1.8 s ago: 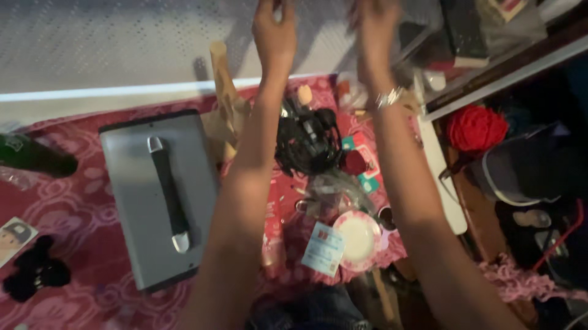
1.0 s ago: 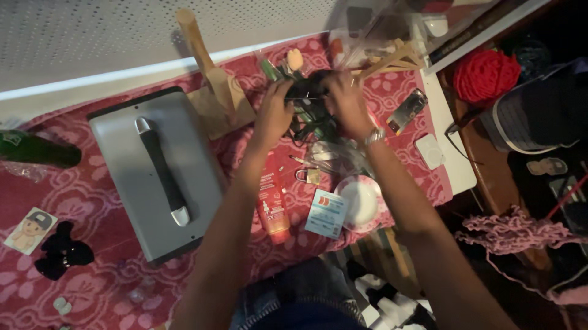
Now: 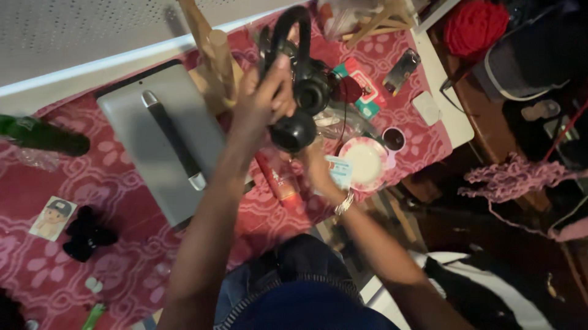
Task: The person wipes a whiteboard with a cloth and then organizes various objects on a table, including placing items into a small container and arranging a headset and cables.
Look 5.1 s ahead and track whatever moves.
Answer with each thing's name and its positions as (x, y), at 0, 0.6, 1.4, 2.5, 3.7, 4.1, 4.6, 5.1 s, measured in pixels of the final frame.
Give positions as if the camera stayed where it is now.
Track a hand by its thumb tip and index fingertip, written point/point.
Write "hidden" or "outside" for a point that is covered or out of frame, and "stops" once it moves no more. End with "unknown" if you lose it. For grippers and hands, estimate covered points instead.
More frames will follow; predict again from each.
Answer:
black wired headset: (294, 81) (305, 173) (291, 152) (242, 141) (300, 158) (256, 147) (317, 174) (274, 154)
left hand: (284, 56)/(280, 90) (330, 170)/(339, 163) (331, 151)/(337, 162) (293, 156)/(304, 172) (323, 150)/(323, 175) (310, 133)/(313, 149) (353, 182)/(344, 192) (306, 150)/(305, 169)
right hand: (306, 143)/(294, 139) (338, 201)/(340, 186) (390, 141)/(384, 139) (403, 126)/(396, 125) (359, 174)/(367, 163) (371, 187)/(363, 185) (383, 174)/(387, 171) (379, 184)/(371, 178)

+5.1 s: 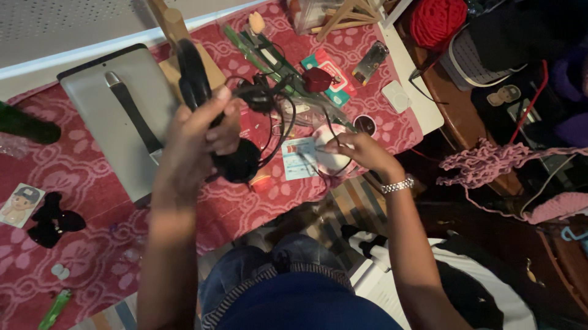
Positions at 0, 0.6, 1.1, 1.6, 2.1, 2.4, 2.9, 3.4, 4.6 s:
black wired headset: (213, 112) (267, 126) (264, 128) (255, 111) (239, 107) (266, 113) (263, 112) (295, 108) (309, 124)
left hand: (226, 91)/(229, 112) (290, 143)/(297, 150) (296, 151)/(290, 162) (300, 141)/(292, 140) (264, 109)/(255, 117) (294, 117)/(291, 130) (274, 84)/(269, 102) (324, 128)/(329, 135) (343, 155)/(326, 166)
right hand: (333, 154)/(326, 150) (300, 163)/(297, 183) (319, 151)/(319, 163) (348, 142)/(338, 140) (365, 172)/(358, 170) (360, 168)/(331, 150) (354, 198)/(351, 193) (327, 177)/(325, 173) (349, 158)/(340, 147)

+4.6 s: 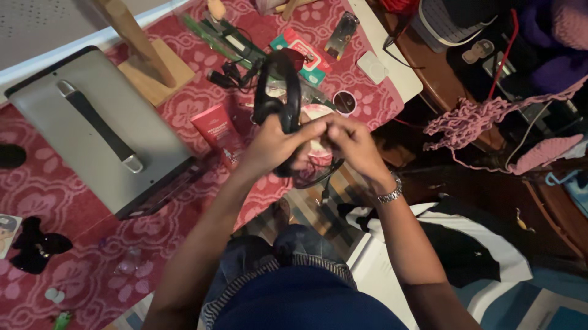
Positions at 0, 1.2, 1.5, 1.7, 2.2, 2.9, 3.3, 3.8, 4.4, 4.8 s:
black wired headset: (278, 105) (276, 89) (270, 96) (275, 92) (242, 17) outside outside outside outside outside
left hand: (318, 133)/(302, 146) (300, 126)/(315, 93) (286, 90)/(302, 89) (282, 83)/(300, 93) (286, 41)/(287, 38) (155, 64)/(141, 31) (154, 71)/(145, 43) (180, 70)/(176, 50) outside outside
right hand: (324, 134)/(315, 125) (327, 103)/(310, 111) (314, 128)/(309, 143) (309, 135)/(309, 139) (272, 91)/(291, 61) outside outside outside outside outside

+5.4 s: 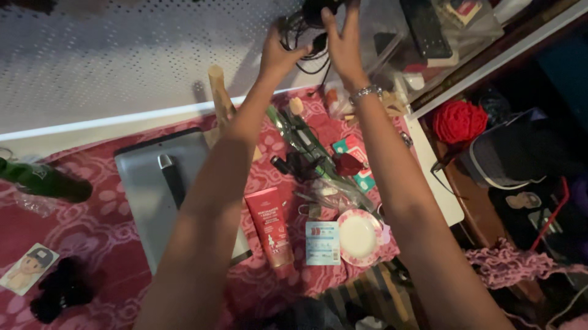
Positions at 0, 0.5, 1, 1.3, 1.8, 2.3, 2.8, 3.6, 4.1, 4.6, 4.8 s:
black wired headset: (317, 16) (320, 73) hidden hidden hidden hidden hidden hidden hidden hidden hidden
black charger with cable: (294, 166) (294, 166) (304, 172) (327, 186) (346, 208) (370, 254) (348, 254) (303, 246) (309, 241) (337, 274) (323, 257)
left hand: (309, 47)/(284, 19) (290, 70)/(271, 62) (301, 175)/(302, 172) (315, 185)/(315, 178) (339, 222)/(341, 215) (352, 266)/(349, 255) (341, 237)/(347, 237) (322, 204)/(318, 210) (338, 248)/(328, 233) (361, 310)/(349, 262) (361, 271)/(344, 246)
right hand: (329, 15)/outside (309, 136)/(314, 132) (314, 183)/(314, 170) (333, 171)/(332, 171) (372, 220)/(360, 198) (380, 249)/(387, 237) (354, 254)/(353, 235) (305, 265)/(330, 242) (336, 277)/(336, 275) (349, 279)/(355, 271) (369, 253)/(367, 244)

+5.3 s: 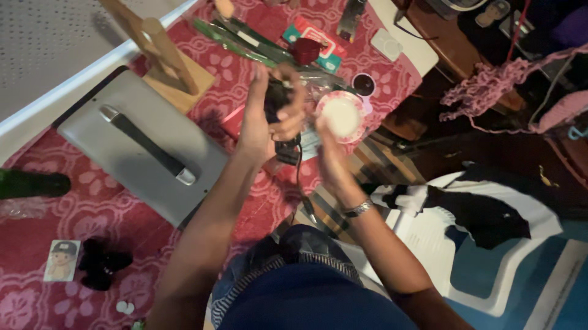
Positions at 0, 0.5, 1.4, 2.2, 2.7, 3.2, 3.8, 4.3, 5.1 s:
black charger with cable: (282, 117) (279, 98) (281, 57) (263, 70) (261, 66) (250, 28) outside outside outside
left hand: (256, 67)/(291, 88) (233, 79)/(281, 29) (271, 71)/(279, 60) (261, 76)/(267, 83) (260, 73)/(265, 87) (236, 40)/(248, 46) outside outside outside
right hand: (320, 119)/(297, 121) (290, 111)/(279, 85) (283, 65)/(273, 52) (267, 41)/(243, 62) (263, 55)/(252, 63) (239, 25)/(238, 20) outside outside outside

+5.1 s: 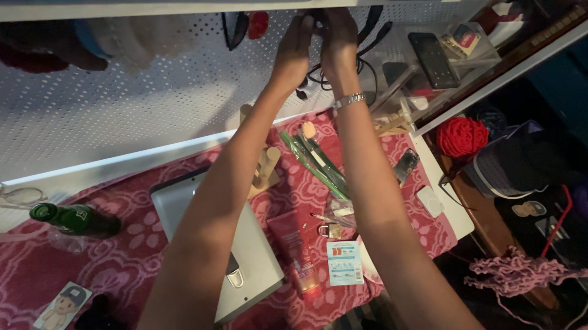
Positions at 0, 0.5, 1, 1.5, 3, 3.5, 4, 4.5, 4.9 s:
black charger with cable: (316, 23) (314, 21) (298, 30) (297, 80) (297, 80) (297, 80) (297, 80) hidden hidden
bunch of plastic-wrapped artificial flowers: (317, 160) (317, 160) (317, 160) (317, 160) (322, 161) (378, 168) (531, 176) (505, 177) (483, 162)
left hand: (307, 23)/(309, 13) (304, 24)/(308, 19) (288, 38)/(296, 41) (296, 89)/(275, 76) (329, 219)/(327, 212) (422, 189)/(420, 182) (562, 200)/(541, 193) (534, 202)/(520, 186) (518, 181)/(507, 175)
right hand: (331, 9)/(325, 4) (330, 7)/(322, 5) (316, 21)/(314, 23) (346, 106)/(340, 105) (344, 191)/(347, 169) (385, 210)/(385, 192) (474, 191)/(478, 180) (463, 202)/(463, 187) (455, 191)/(451, 187)

